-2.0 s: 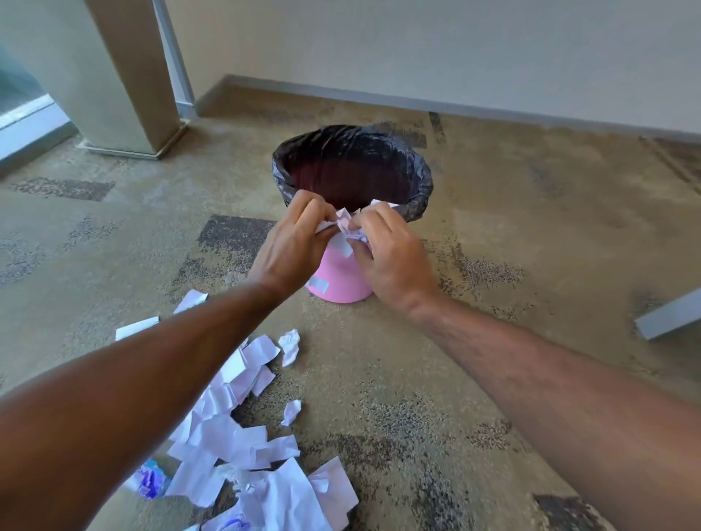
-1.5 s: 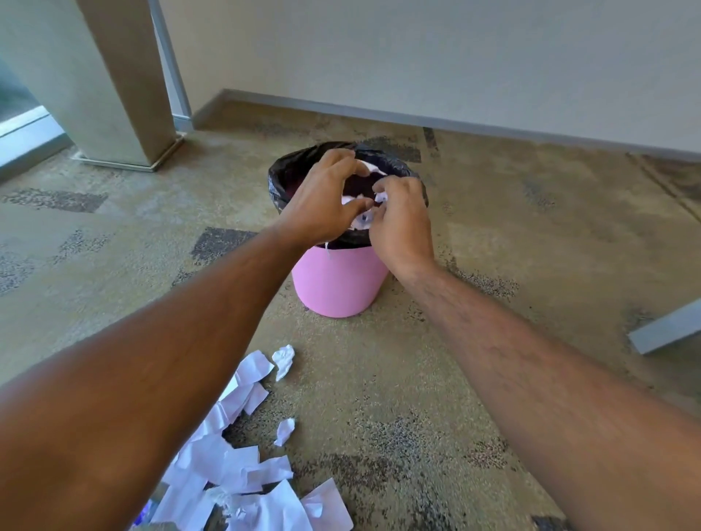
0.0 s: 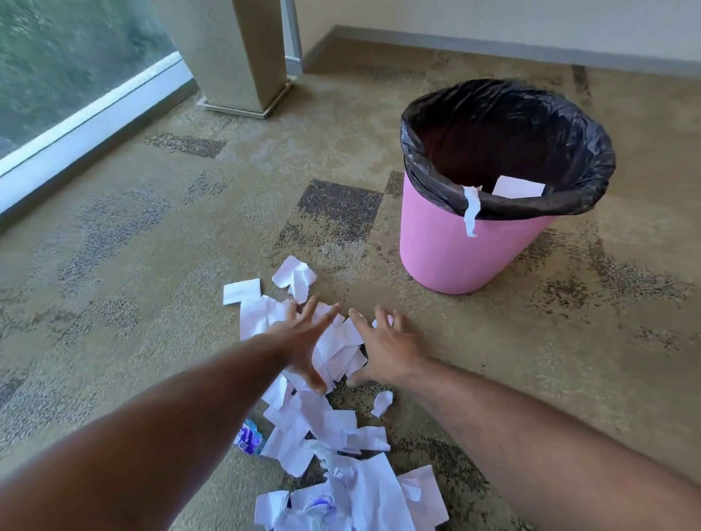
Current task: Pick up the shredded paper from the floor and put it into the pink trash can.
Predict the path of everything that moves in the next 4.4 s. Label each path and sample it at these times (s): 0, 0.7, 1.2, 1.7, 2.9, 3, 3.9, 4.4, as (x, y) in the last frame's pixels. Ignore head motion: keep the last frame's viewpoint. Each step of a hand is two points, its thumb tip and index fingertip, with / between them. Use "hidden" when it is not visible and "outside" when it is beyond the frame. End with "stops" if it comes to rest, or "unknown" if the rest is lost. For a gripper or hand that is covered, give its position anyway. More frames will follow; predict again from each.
bunch of white paper scraps: (337, 345) (345, 355) (393, 207) (561, 121) hidden hidden hidden hidden
large bunch of white paper scraps: (356, 495) (356, 495) (356, 495) (356, 495) (356, 495) (356, 495) (348, 508) (340, 495)
left hand: (321, 394)/(337, 303) (331, 352)/(337, 346) (370, 211)/(374, 203) (498, 152)/(505, 69) (387, 333)/(386, 321) (375, 385)/(378, 356) (326, 515)/(363, 431) (352, 438)/(369, 441)
right hand: (351, 384)/(356, 309) (371, 352)/(369, 361) (412, 223)/(394, 215) (518, 154)/(513, 127) (393, 341)/(396, 333) (378, 393)/(380, 371) (399, 498)/(361, 464) (381, 471)/(365, 466)

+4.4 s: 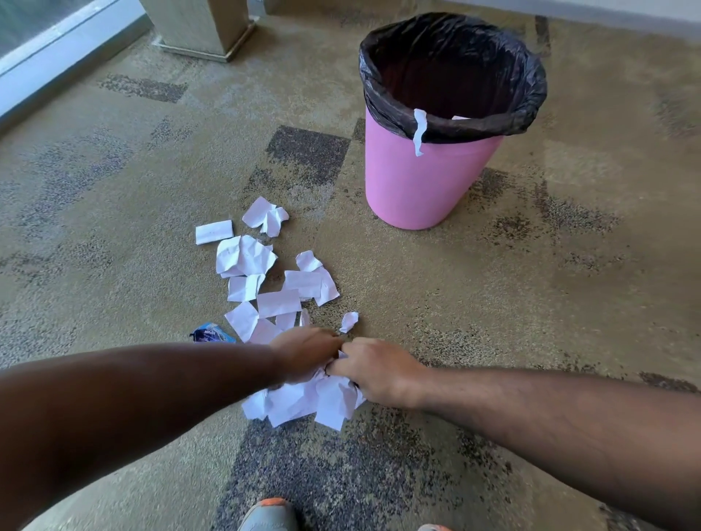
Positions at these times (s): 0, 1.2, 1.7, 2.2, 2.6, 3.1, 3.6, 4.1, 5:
large bunch of white paper scraps: (312, 394) (408, 51) (463, 51) (484, 60) hidden hidden hidden hidden hidden
bunch of white paper scraps: (283, 303) (283, 303) (283, 303) (283, 303) (283, 303) (283, 303) (283, 303) (298, 319) (327, 231)
left hand: (322, 349)/(337, 352) (389, 20)/(398, 5) (443, 61)/outside (409, 80)/outside (346, 96)/(385, 47) (271, 249)/(278, 234) (252, 381)/(275, 296) (267, 348)/(282, 320) (289, 230)/(305, 229)
right hand: (346, 368)/(333, 366) (467, 57)/(441, 19) (502, 84)/(497, 38) (468, 96)/(544, 30) (442, 75)/(461, 38) (324, 265)/(318, 249) (354, 323)/(290, 298) (338, 316)/(319, 318) (353, 216)/(341, 217)

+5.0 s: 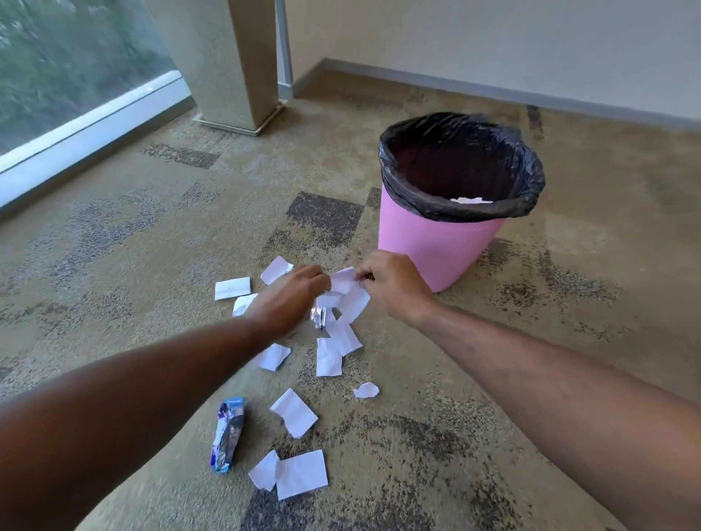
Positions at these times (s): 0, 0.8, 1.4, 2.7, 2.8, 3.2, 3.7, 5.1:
bunch of white paper scraps: (342, 292) (458, 149) hidden hidden hidden hidden hidden hidden
bunch of white paper scraps: (292, 471) (292, 471) (292, 471) (296, 440) (299, 439) (303, 444) (316, 428) hidden
blue and purple foil wrapper: (227, 435) (227, 435) (227, 435) (215, 424) (220, 414) (243, 386) (254, 386) hidden
left hand: (308, 292)/(323, 293) (422, 141)/(435, 142) (434, 173)/(449, 168) (242, 402)/(253, 389) (250, 398)/(261, 375) (250, 363)/(270, 351) (266, 354)/(278, 353) (401, 170)/(427, 158)
right hand: (370, 282)/(358, 283) (504, 169)/(492, 155) (494, 185)/(487, 152) (324, 456)/(274, 445) (322, 457)/(269, 440) (321, 445)/(291, 429) (325, 413)/(315, 413) (460, 195)/(477, 138)

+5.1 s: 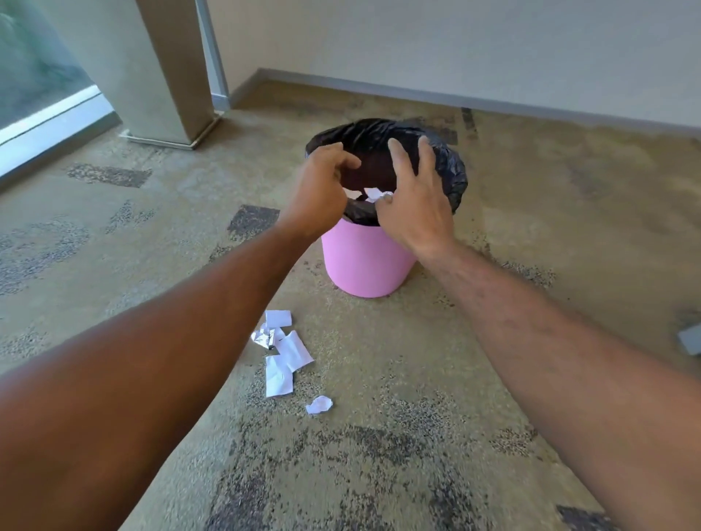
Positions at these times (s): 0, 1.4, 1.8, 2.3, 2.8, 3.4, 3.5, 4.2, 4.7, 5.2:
bunch of paper scraps with foil: (282, 350) (286, 359) (290, 366) (298, 364) (318, 244) (385, 163) (389, 155) hidden hidden hidden
left hand: (326, 178)/(351, 165) (279, 395)/(290, 323) (283, 385)/(292, 342) (288, 352)/(297, 356) (303, 237)/(306, 228) (354, 165)/(368, 159) (371, 162)/(382, 148) (321, 172)/(338, 146) (197, 275)/(197, 239) (177, 352)/(175, 299)
right hand: (388, 199)/(397, 143) (312, 405)/(277, 352) (315, 388)/(297, 366) (311, 363)/(313, 361) (340, 251)/(336, 249) (411, 174)/(404, 160) (398, 181)/(398, 149) (363, 194)/(360, 157) (254, 255)/(236, 216) (222, 343)/(229, 308)

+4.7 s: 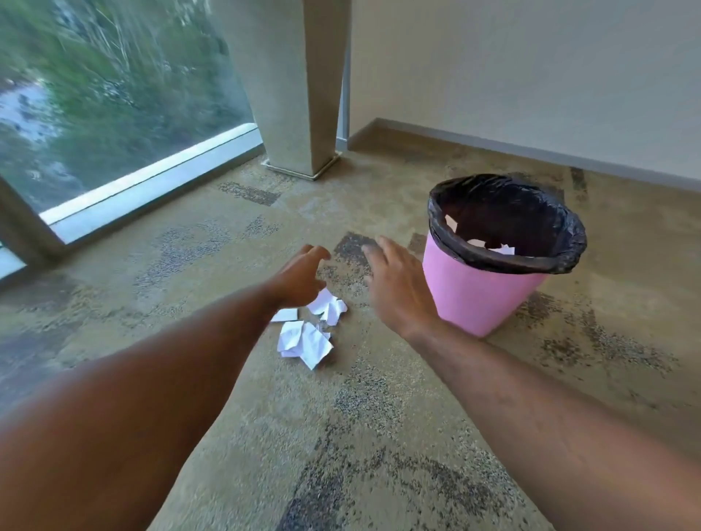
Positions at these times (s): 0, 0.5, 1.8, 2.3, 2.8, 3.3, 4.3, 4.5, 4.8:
bunch of crumpled white paper: (310, 332) (310, 332) (322, 327) (347, 321) (410, 226) (496, 202) hidden hidden hidden
small white paper slips: (285, 315) (285, 315) (285, 315) (285, 315) (285, 315) (285, 315) (285, 315) (285, 315) (315, 323)
left hand: (325, 284)/(329, 255) (288, 345)/(292, 301) (320, 347)/(318, 325) (327, 319)/(332, 318) (390, 235)/(389, 227) (490, 198)/(487, 178) (336, 291)/(337, 269) (312, 354)/(324, 310) (301, 361)/(324, 327)
right hand: (376, 277)/(368, 243) (326, 346)/(335, 317) (327, 327)/(325, 323) (364, 317)/(362, 318) (424, 246)/(417, 239) (511, 228)/(512, 228) (427, 250)/(424, 232) (433, 256)/(430, 230) (436, 255)/(432, 234)

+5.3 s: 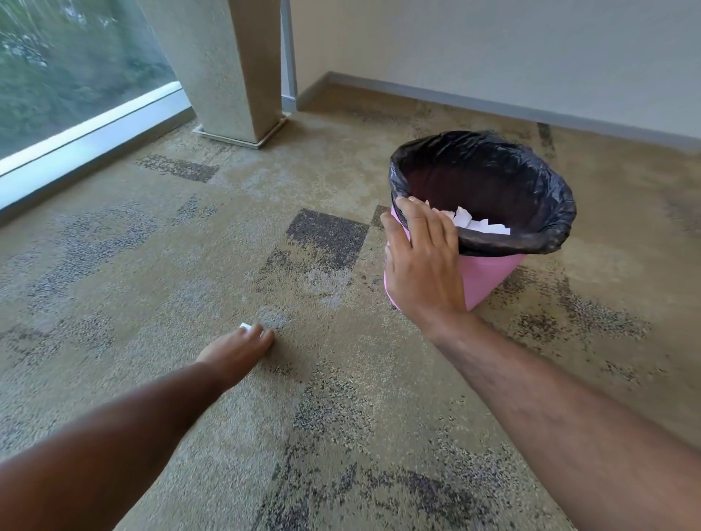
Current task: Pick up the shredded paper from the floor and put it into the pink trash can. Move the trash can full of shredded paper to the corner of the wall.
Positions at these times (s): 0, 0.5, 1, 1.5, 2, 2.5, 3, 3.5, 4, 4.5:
pink trash can with black liner: (478, 217) (478, 217) (478, 217) (478, 217) (478, 217) (478, 217) (510, 195) outside hidden outside
small white paper slips: (248, 328) (297, 323) (391, 186) hidden hidden hidden hidden hidden hidden hidden
left hand: (247, 350)/(272, 323) (279, 328)/(295, 318) (355, 184)/(372, 173) (430, 192)/(452, 168) (410, 194)/(415, 179) (390, 187)/(407, 179) (390, 163)/(414, 142) outside unknown
right hand: (403, 239)/(396, 212) (404, 246)/(395, 214) (434, 262)/(424, 219) (450, 271)/(458, 230) (536, 227)/(529, 212) (554, 230)/(546, 204) (678, 229)/(639, 203) unknown

